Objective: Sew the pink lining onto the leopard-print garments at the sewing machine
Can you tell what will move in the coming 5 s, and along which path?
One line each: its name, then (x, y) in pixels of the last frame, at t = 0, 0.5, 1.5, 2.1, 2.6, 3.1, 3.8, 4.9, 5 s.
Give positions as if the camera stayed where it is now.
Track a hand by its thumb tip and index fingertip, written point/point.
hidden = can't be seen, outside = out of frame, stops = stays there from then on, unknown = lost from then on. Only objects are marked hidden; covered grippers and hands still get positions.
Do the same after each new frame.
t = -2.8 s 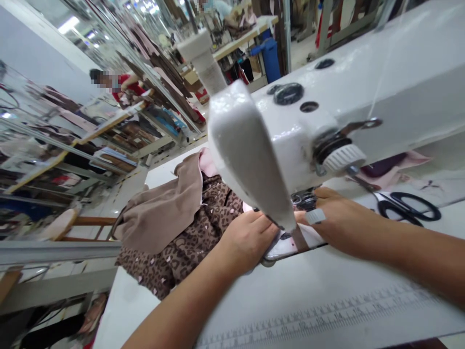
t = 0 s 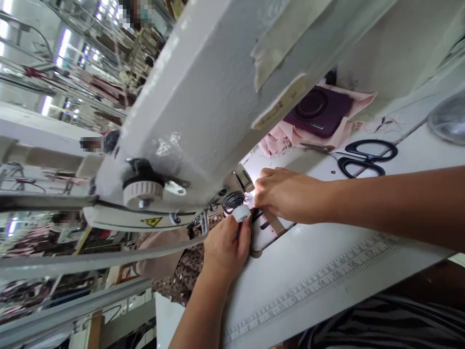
brown leopard-print garment with pink lining: (182, 264) (176, 269) (178, 265) (176, 264) (177, 259) (180, 249) (176, 244) stops
left hand: (243, 219)/(246, 224) (242, 219)/(246, 223) (242, 221)/(247, 218) (246, 223)/(255, 209) (251, 227)/(257, 215) (251, 231)/(258, 217) (252, 231)/(257, 222) (248, 235)/(258, 219) (248, 235)/(258, 221)
right hand: (264, 206)/(261, 213) (263, 207)/(259, 212) (261, 208)/(253, 208) (263, 206)/(254, 209) (266, 201)/(267, 211) (283, 207)/(269, 220) (285, 207)/(267, 219) (287, 207)/(267, 222) (287, 210)/(270, 224)

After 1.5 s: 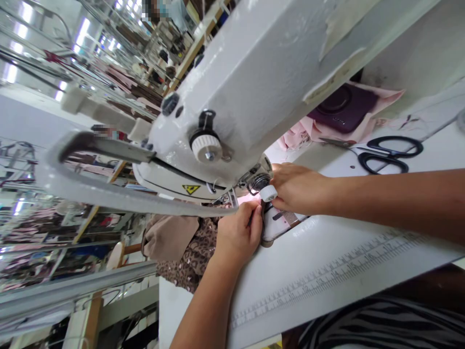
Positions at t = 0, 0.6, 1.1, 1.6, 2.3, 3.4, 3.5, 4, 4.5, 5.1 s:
brown leopard-print garment with pink lining: (193, 244) (190, 244) (190, 240) (192, 231) (189, 226) (188, 226) (188, 226) (189, 228) (188, 239) (186, 228)
left hand: (256, 208)/(260, 207) (259, 211)/(268, 199) (264, 216)/(269, 205) (263, 220)/(270, 207) (264, 219)/(269, 212) (262, 221)/(271, 208) (262, 221)/(272, 209) (262, 220)/(271, 214) (257, 217)/(268, 206) (258, 214)/(265, 211)
right hand: (274, 198)/(265, 199) (277, 197)/(266, 199) (280, 191)/(279, 202) (297, 198)/(281, 211) (299, 197)/(280, 209) (302, 198)/(280, 211) (301, 201)/(283, 214) (303, 196)/(281, 210) (301, 197)/(276, 204) (294, 192)/(280, 205)

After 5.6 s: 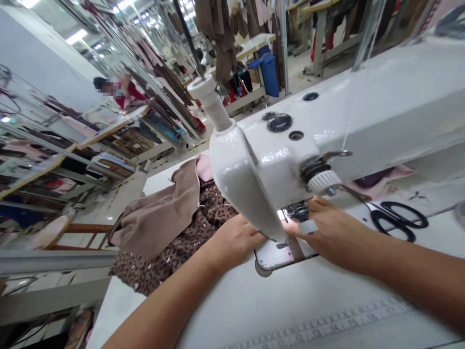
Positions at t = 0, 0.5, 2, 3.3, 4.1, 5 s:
brown leopard-print garment with pink lining: (185, 221) (188, 217) outside outside outside outside
left hand: (267, 235)/(275, 236) (263, 226)/(269, 223) outside outside/(117, 328) outside outside
right hand: (308, 227)/(289, 235) (299, 227)/(294, 237) outside unknown

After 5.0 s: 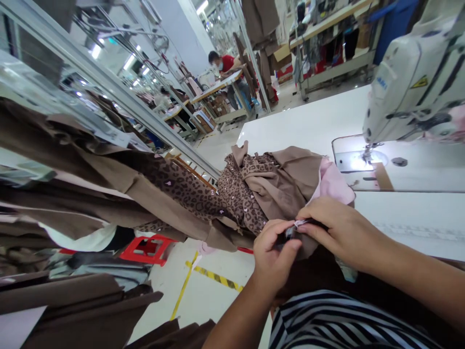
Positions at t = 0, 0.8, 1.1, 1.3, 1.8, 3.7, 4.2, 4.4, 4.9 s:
left hand: (301, 238)/(298, 224) (300, 240)/(290, 238) (295, 246)/(297, 253) (297, 247)/(295, 253) (296, 249)/(295, 255) (290, 224)/(291, 228) (301, 229)/(302, 230) (299, 227)/(302, 229) (309, 231)/(314, 235)
right hand: (300, 220)/(297, 227) (303, 228)/(297, 237) (307, 233)/(300, 241) (310, 234)/(299, 242) (308, 234)/(299, 245) unknown

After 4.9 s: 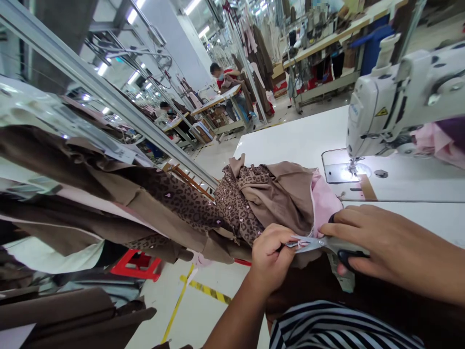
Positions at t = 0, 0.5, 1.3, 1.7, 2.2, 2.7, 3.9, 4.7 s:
black-handled scissors: (331, 247) (328, 247) (327, 247) (324, 243) (316, 230) (307, 236) (325, 238) (322, 242)
left hand: (298, 240)/(303, 244) (301, 241)/(303, 249) (302, 244)/(306, 251) (305, 244)/(303, 248) (284, 241)/(287, 238) (285, 252)/(288, 248) (301, 247)/(300, 250) (302, 248)/(301, 250)
right hand: (352, 250)/(317, 240) (350, 249)/(323, 250) (340, 250)/(323, 253) (335, 242)/(321, 248) (316, 232)/(302, 228) (324, 233)/(289, 210) (336, 231)/(324, 239) (330, 234)/(324, 243)

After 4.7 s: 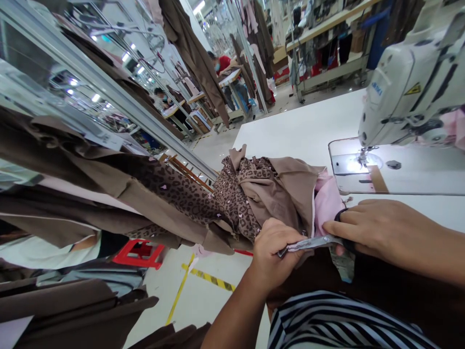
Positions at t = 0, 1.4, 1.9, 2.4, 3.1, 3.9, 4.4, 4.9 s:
brown leopard-print garment with pink lining: (269, 197) (270, 197) (273, 198) (271, 200) (272, 203) (291, 205) (286, 202) (284, 206)
black-handled scissors: (336, 238) (358, 225) (426, 199) outside outside stops
left hand: (311, 244)/(309, 246) (317, 244)/(309, 243) (305, 289)/(309, 241) (286, 258)/(282, 256) (310, 184)/(302, 141) (314, 199)/(307, 193) (321, 223)/(314, 194) (314, 192)/(310, 183)
right hand: (339, 229)/(332, 238) (361, 225)/(337, 218) unknown

